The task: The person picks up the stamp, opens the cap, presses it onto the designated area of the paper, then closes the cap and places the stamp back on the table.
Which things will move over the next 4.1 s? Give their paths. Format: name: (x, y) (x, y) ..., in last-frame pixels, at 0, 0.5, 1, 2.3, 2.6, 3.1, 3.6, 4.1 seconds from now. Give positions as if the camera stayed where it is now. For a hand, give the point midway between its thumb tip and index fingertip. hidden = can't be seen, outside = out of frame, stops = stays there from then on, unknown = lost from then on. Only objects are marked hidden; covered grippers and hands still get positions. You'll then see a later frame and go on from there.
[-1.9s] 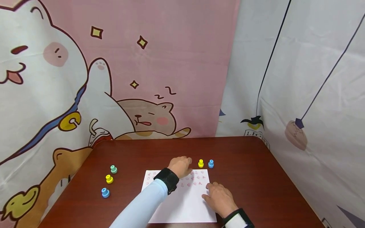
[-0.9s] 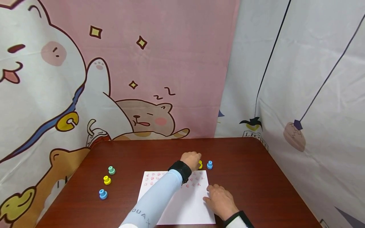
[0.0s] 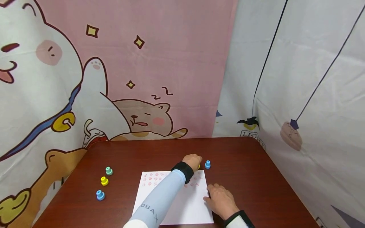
yellow stamp: (199, 167) (196, 165) (194, 165) (182, 167) (179, 170) (174, 173) (171, 174) (171, 178)
left hand: (201, 166) (197, 166) (196, 165) (184, 169) (181, 172) (177, 175) (173, 176) (174, 179)
right hand: (209, 198) (208, 198) (207, 196) (205, 193) (204, 192) (204, 188) (201, 188) (196, 186)

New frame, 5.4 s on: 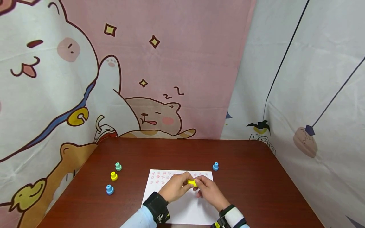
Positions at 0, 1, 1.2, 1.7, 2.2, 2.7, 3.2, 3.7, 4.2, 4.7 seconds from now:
yellow stamp: (192, 182) (182, 174) (176, 171) (165, 171) (159, 178) (158, 184) stops
left hand: (195, 186) (185, 177) (179, 174) (168, 173) (161, 179) (159, 186) stops

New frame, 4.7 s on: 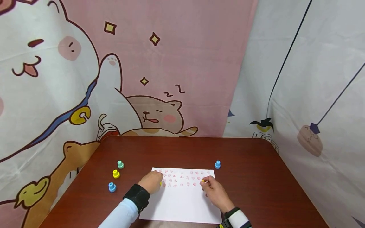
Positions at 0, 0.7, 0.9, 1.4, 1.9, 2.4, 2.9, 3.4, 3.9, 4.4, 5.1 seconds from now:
yellow stamp: (161, 184) (161, 184) (161, 184) (163, 173) (175, 172) (186, 174) (192, 176) (194, 179) (195, 181) (196, 181) (190, 178)
left hand: (162, 183) (162, 183) (162, 183) (166, 175) (179, 175) (190, 177) (196, 179) (197, 181) (199, 184) (199, 182) (193, 180)

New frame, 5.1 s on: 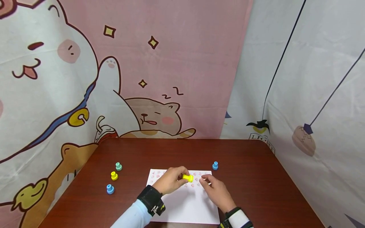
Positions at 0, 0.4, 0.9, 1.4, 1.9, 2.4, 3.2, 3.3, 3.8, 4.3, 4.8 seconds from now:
yellow stamp: (188, 179) (183, 177) (169, 178) (152, 182) (134, 187) (117, 195) (107, 199) (105, 199) stops
left hand: (191, 180) (186, 179) (172, 180) (153, 184) (135, 189) (118, 198) unknown
right hand: (202, 180) (205, 185) (209, 193) stops

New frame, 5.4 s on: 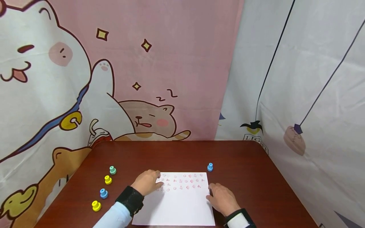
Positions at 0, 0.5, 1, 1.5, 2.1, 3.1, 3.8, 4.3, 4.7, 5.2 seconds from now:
blue stamp: (210, 167) (210, 167) (210, 167) (210, 167) hidden (207, 167) (200, 166) (193, 168) (189, 171) (186, 175)
left hand: (162, 183) (184, 176) (203, 168) (213, 166) (213, 168) (207, 168) (200, 167) (194, 170) (191, 173) (189, 177)
right hand: (211, 196) (215, 197) (216, 198) (218, 198) (219, 198) (216, 197) (214, 196) (213, 195) (210, 193) (205, 187)

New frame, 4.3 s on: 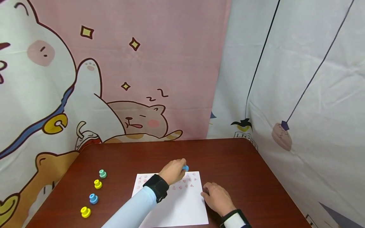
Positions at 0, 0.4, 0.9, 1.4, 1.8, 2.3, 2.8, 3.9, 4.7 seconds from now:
blue stamp: (186, 168) (182, 171) (179, 176) (181, 180) (185, 184) (185, 181) (186, 181) (177, 176) (154, 172)
left hand: (187, 170) (183, 173) (182, 177) (184, 181) (188, 186) (188, 184) (188, 183) (180, 178) (158, 174)
right hand: (206, 193) (203, 192) (198, 186) (192, 180) (188, 182) (190, 180) (190, 180) (192, 181) (196, 181)

